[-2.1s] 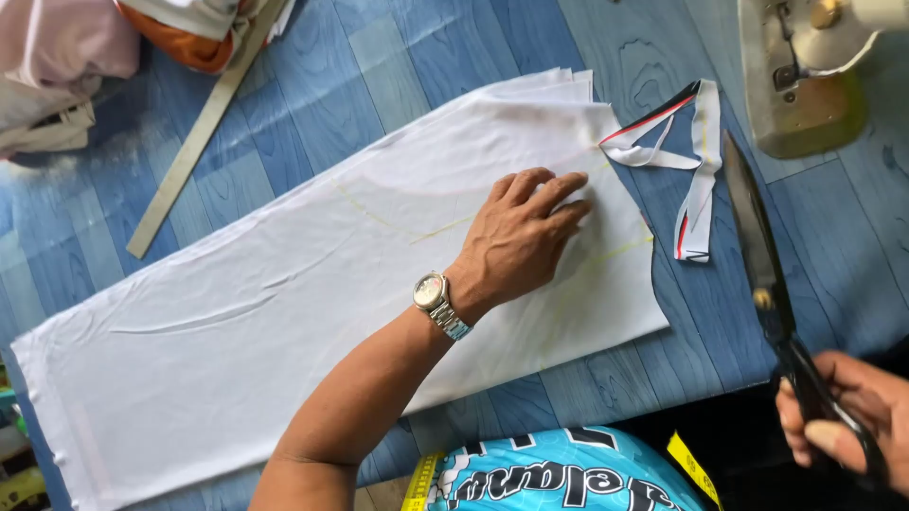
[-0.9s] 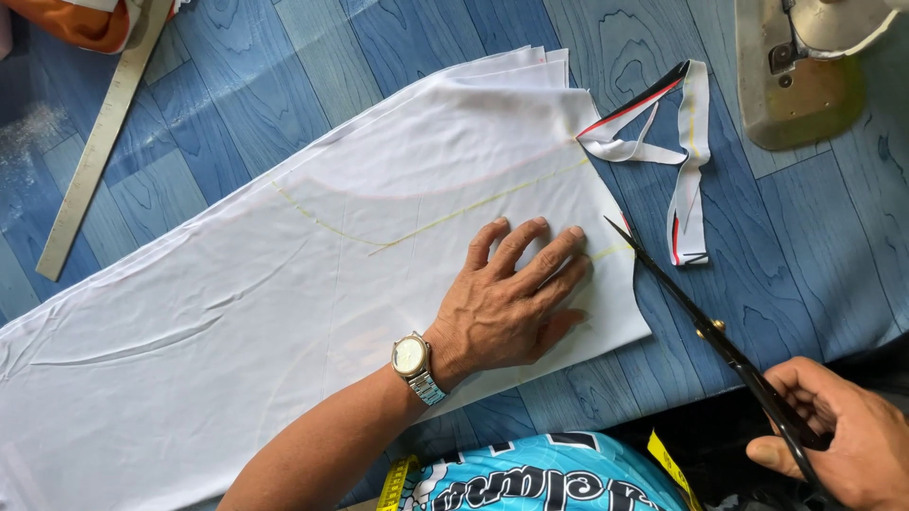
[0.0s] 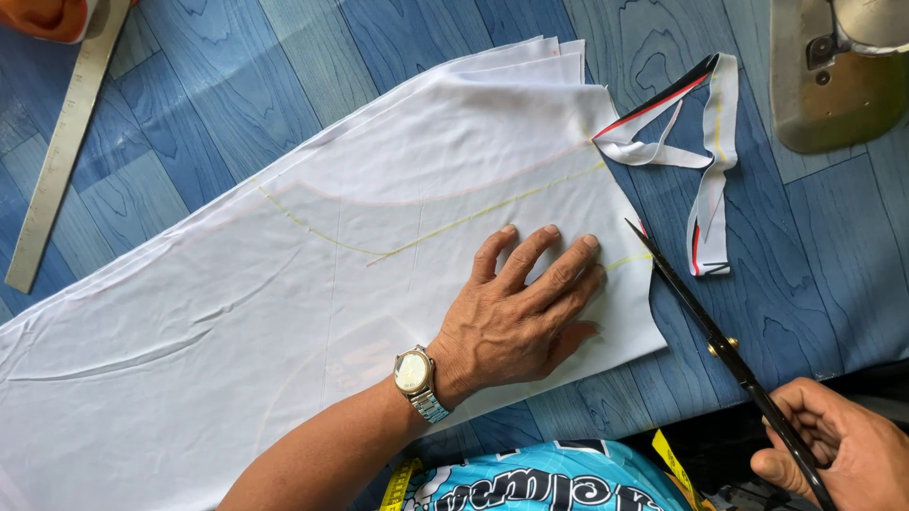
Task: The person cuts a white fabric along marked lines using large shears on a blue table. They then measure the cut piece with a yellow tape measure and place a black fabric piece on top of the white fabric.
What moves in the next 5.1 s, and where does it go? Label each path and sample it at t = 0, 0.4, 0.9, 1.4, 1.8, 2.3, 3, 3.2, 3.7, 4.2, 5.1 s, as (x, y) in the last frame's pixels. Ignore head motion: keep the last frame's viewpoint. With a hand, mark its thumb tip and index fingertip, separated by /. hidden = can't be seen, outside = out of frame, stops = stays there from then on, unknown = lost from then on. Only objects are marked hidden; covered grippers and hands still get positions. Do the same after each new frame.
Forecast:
large black shears: (721, 346) (719, 344) (719, 346) (710, 332) (704, 328) (703, 316) (696, 294) (690, 282) (686, 265) (673, 238) (799, 309)
left hand: (597, 323)/(600, 275) (595, 322)/(597, 276) (595, 322)/(596, 275) (592, 324)/(593, 275) (588, 325)/(591, 277) (589, 323)/(593, 271) (586, 321)/(588, 269) (586, 323)/(588, 267) (589, 327)/(593, 270) (592, 330)/(590, 273) (569, 279)/(627, 246)
right hand: (736, 453)/(766, 442) (728, 445)/(761, 442) (721, 444)/(763, 449) (717, 429)/(763, 441) (704, 428)/(757, 429) (709, 412)/(763, 422) (702, 392)/(753, 393) (693, 384)/(746, 385) (691, 361)/(745, 367) (678, 334)/(739, 339) (850, 416)/(853, 420)

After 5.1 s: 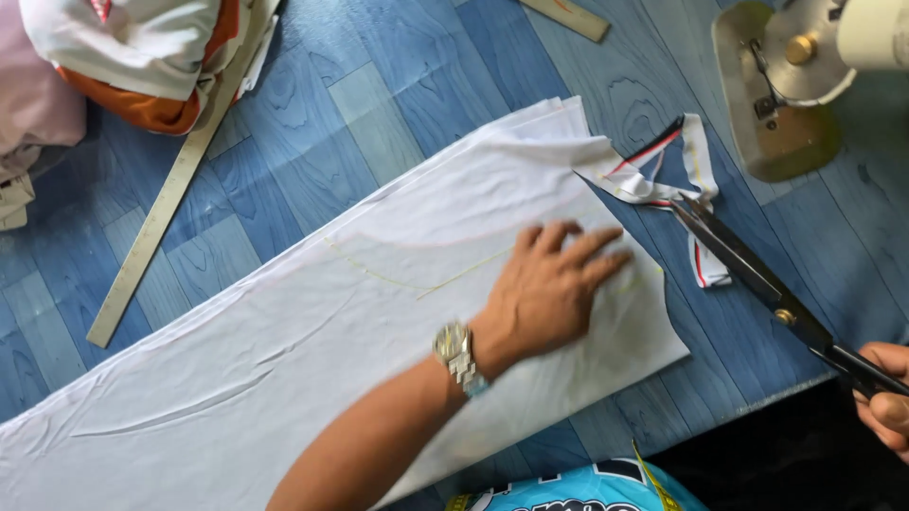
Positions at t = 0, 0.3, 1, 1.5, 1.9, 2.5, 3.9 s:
large black shears: (790, 312) (767, 349) (726, 347) (722, 342) (714, 363) (535, 406) (500, 349)
white fabric strip with red and black trim: (679, 187) (664, 179) (657, 168) stops
electric rotary fabric cutter: (810, 68) (810, 68) (810, 68) (810, 68) (810, 68) (856, 34) outside
left hand: (586, 289)/(630, 257) (582, 160)/(639, 141) (578, 205)/(608, 209) (584, 200)/(621, 195) (754, 373)/(747, 290) (543, 409)/(556, 373) (495, 330)/(505, 314)
right hand: (856, 402)/(863, 410) (809, 444)/(813, 442) (744, 433)/(750, 436) (733, 423)/(747, 432) (711, 469)/(731, 449) (880, 139)/outside (737, 135)/(719, 109)

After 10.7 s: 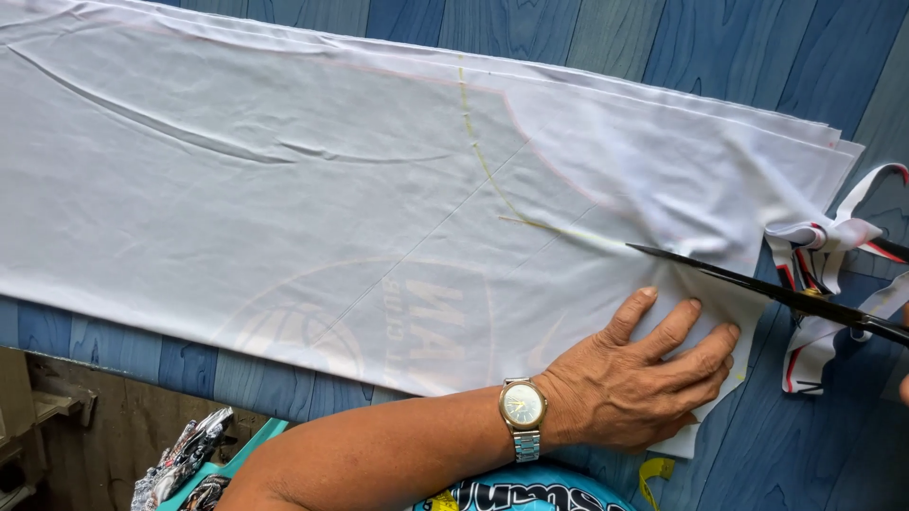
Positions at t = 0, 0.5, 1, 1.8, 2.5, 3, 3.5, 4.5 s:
large black shears: hidden hidden (776, 298) (725, 312) (671, 311) (629, 307) (591, 296) (568, 246)
left hand: (694, 411)/(722, 360) (697, 402)/(721, 365) (694, 393)/(713, 368) (498, 337)/(511, 305) (331, 290)/(317, 200) (331, 287)/(315, 198) (332, 285)/(318, 196) (316, 279)/(305, 194)

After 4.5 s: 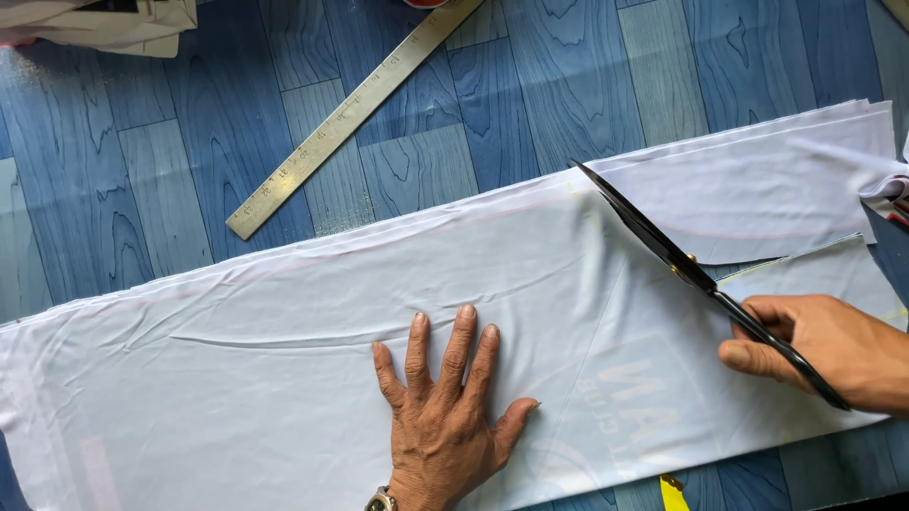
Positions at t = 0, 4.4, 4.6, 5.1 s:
large black shears: (686, 265) (670, 140) (654, 144) (642, 141)
left hand: (537, 399)/(492, 330) (681, 431)/(634, 367) (676, 433)/(633, 368) (672, 432)/(632, 369)
right hand: (714, 348)/(769, 358) (791, 163)/(793, 135) (768, 170)/(782, 136) (755, 166)/(765, 134)

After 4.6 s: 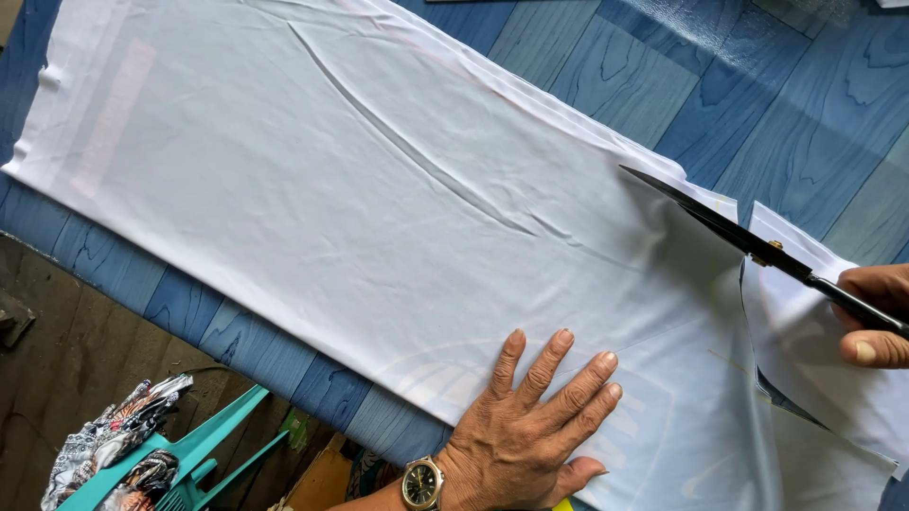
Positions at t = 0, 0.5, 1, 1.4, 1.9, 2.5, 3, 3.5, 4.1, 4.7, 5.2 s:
large black shears: (767, 254) (758, 244) (732, 231) (708, 211) (695, 199) (656, 171) (611, 151) (617, 145) (613, 161) (576, 139) (532, 119)
left hand: (599, 466)/(617, 391) (597, 463)/(615, 391) (599, 465)/(614, 393) (597, 471)/(613, 395) (600, 479)/(614, 397) (590, 453)/(606, 400) (586, 423)/(596, 409) (206, 283)/(174, 229) (118, 247)/(120, 201) stops
right hand: (840, 351)/(874, 337) (833, 339)/(860, 324) (792, 323)/(847, 312) (757, 301)/(808, 299) (743, 283)/(799, 279) (694, 254)/(762, 251) (644, 235)/(717, 224) (659, 224)/(717, 215) (648, 245)/(708, 227) (609, 219)/(669, 205) (567, 190)/(620, 189)

